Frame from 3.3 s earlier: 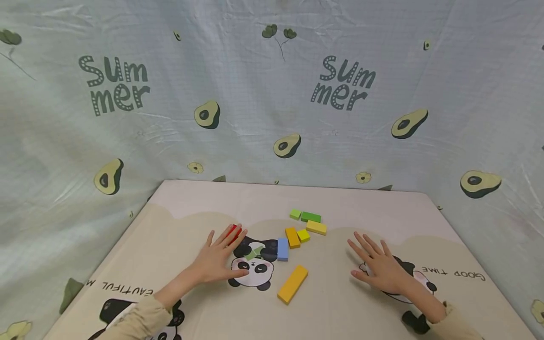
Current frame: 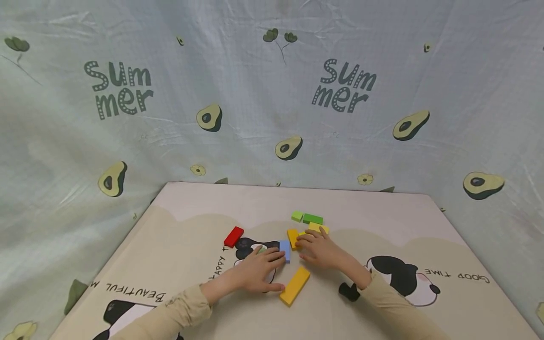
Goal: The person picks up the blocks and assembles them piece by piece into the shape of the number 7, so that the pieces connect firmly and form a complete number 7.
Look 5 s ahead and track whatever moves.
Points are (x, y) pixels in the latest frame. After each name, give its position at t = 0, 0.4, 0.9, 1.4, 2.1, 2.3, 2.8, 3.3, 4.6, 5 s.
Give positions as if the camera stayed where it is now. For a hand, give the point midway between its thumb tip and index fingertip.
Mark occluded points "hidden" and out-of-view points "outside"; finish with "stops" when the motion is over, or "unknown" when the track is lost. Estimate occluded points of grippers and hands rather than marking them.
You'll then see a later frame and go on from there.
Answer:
short orange-yellow block: (294, 238) (294, 238) (294, 238) (294, 238) (293, 239) (294, 240) (296, 243) (298, 243) (326, 267) (337, 279)
right hand: (294, 251) (293, 248) (291, 247) (292, 248) (292, 246) (292, 246) (290, 244) (291, 244) (318, 271) (329, 283)

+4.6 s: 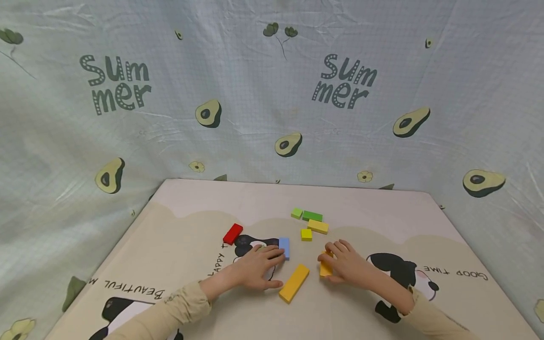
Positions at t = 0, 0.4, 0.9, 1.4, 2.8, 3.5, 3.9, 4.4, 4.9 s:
short orange-yellow block: (326, 264) (337, 277) (342, 283) (343, 285) stops
right hand: (318, 268) (328, 280) (334, 285) (334, 290) (337, 293) stops

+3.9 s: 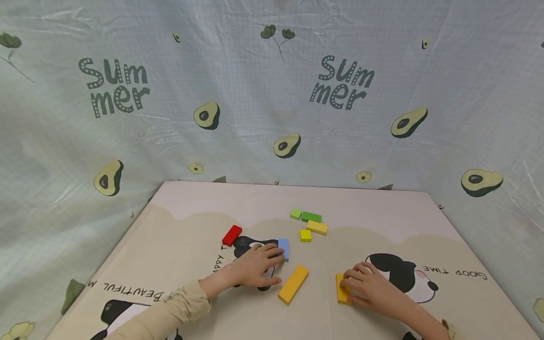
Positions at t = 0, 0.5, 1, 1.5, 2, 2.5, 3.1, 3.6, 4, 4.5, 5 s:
light blue block: (283, 249) (283, 249) (283, 249) (283, 249) (283, 250) (283, 250) (284, 250) (293, 252) (307, 255) (323, 261) (333, 262)
left hand: (280, 268) (278, 265) (282, 254) (283, 254) (282, 254) (282, 254) (283, 255) (291, 256) (304, 260) (320, 266) (330, 267)

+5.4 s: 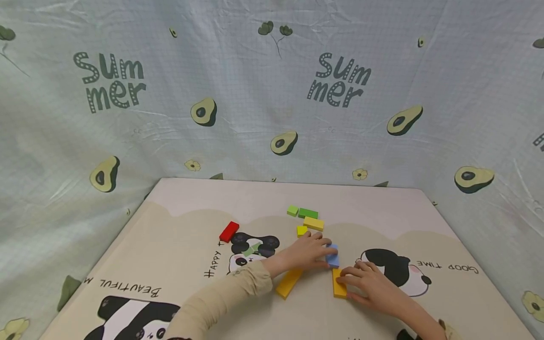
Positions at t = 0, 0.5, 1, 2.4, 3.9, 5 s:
left hand: (330, 260) (333, 263) (334, 264) (334, 263) (323, 260) (298, 269)

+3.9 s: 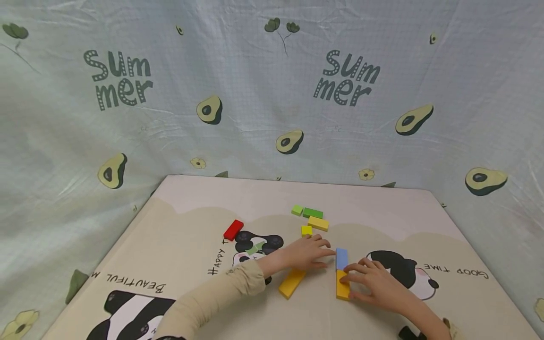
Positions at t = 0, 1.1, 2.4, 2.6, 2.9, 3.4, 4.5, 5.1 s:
long orange-yellow block: (293, 280) (293, 280) (293, 280) (295, 280) (295, 280) (295, 280) (304, 270) (313, 263)
left hand: (327, 261) (302, 269) (291, 283) (291, 282) (290, 281) (290, 281) (300, 273) (309, 266)

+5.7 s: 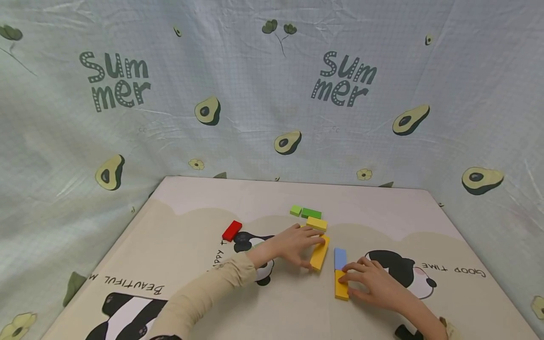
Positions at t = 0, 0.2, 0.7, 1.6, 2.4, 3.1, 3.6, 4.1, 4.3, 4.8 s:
long orange-yellow block: (320, 253) (323, 247) (330, 239) (340, 232) stops
left hand: (315, 255) (318, 249) (326, 241) (336, 236) (333, 240) (339, 241) (339, 243) (340, 243) (340, 244) (335, 249)

